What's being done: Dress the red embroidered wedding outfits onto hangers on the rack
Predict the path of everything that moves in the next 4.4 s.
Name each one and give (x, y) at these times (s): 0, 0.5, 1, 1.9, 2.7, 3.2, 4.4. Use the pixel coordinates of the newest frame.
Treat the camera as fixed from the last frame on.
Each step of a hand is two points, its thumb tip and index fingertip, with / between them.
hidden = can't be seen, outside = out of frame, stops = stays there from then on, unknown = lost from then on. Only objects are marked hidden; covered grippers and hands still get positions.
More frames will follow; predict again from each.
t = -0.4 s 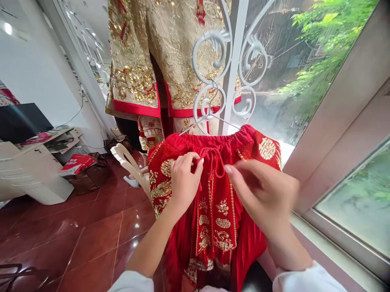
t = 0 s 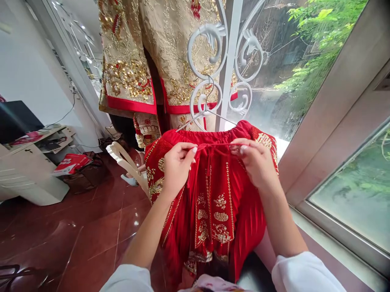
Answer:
red pleated embroidered skirt: (212, 195) (210, 191) (209, 192) (210, 184) (211, 187) (210, 189) (208, 192)
left hand: (196, 148)/(196, 148) (189, 148)/(187, 142) (170, 130)/(171, 129) (146, 147)/(151, 143) (131, 162)/(126, 174) unknown
right hand: (237, 147)/(234, 153) (253, 128)/(248, 137) (249, 130)/(244, 137) (260, 144)/(256, 142) (264, 133)/(261, 141) (261, 134)/(263, 146) (247, 156)/(243, 158)

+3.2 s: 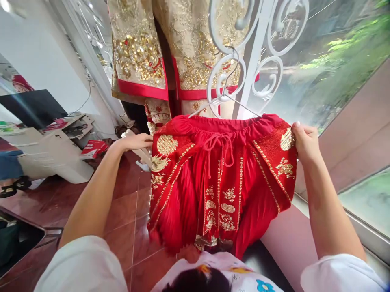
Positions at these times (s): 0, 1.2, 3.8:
red pleated embroidered skirt: (221, 180) (218, 183) (200, 177)
right hand: (291, 124)/(289, 138) (270, 149)/(264, 152) unknown

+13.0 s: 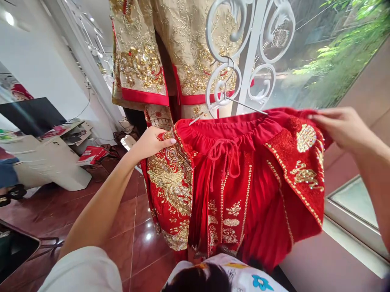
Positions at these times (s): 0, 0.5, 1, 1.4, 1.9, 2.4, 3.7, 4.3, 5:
red jacket with gold phoenix embroidery: (174, 187) (191, 167) (190, 171) (237, 154) (248, 162) (242, 168) hidden (266, 174) (250, 176)
left hand: (177, 141)/(159, 144) (195, 125)/(188, 129) (178, 131)/(161, 135) (176, 133)/(167, 129) (252, 129)/(246, 100) (239, 138)/(228, 144) (255, 155)/(256, 136) (201, 151)/(203, 134) (214, 179)/(211, 188)

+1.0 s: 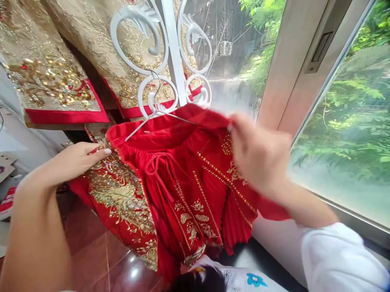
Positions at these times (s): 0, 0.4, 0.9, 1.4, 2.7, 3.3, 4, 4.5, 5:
red jacket with gold phoenix embroidery: (131, 195) (192, 160) (192, 168) (192, 174) hidden (206, 177) (194, 182) (200, 182) (147, 188)
left hand: (119, 151)/(100, 158) (118, 153)/(110, 150) (193, 136)/(182, 110) (183, 146)/(176, 154) (208, 156)/(205, 139) (142, 168)/(138, 152) (171, 191)/(171, 201) (163, 195)/(163, 202) (163, 171)/(162, 183)
right hand: (237, 130)/(227, 120) (208, 168)/(205, 153) (242, 137)/(250, 150) (250, 156)/(247, 147) unknown

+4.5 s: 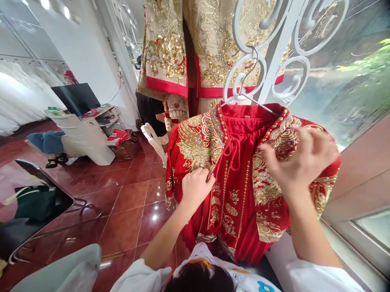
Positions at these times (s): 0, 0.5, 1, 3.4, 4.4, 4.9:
red jacket with gold phoenix embroidery: (256, 178) (216, 161) (239, 161) (234, 159) (234, 165) (235, 161)
left hand: (209, 173)/(206, 178) (222, 152)/(217, 163) (222, 150)/(214, 155) (227, 199)/(226, 195) (197, 230)/(194, 222) (202, 227)/(202, 231)
right hand: (260, 146)/(288, 125) (271, 160)/(277, 148) (246, 164)/(246, 147) (223, 189)/(225, 193) (238, 249)/(238, 249) (230, 234)/(231, 241)

